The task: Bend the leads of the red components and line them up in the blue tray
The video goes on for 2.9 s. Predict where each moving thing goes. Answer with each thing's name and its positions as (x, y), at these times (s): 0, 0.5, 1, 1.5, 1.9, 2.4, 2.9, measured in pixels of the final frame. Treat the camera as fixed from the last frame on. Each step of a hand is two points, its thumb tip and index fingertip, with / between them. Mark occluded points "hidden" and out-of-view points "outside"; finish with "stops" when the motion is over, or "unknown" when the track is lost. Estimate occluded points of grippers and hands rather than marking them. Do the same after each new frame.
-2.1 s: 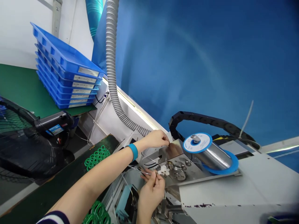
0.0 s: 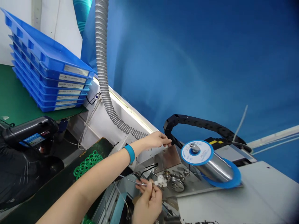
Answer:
thin silver solder wire: (170, 151) (176, 145) (174, 142) (161, 148) (152, 152) (163, 161) (167, 159)
left hand: (174, 141)/(169, 147) (181, 131)/(177, 138) (176, 125)/(174, 131) (165, 127)/(163, 136) (154, 146)/(150, 147) (160, 152)/(157, 156) (169, 148)/(168, 147)

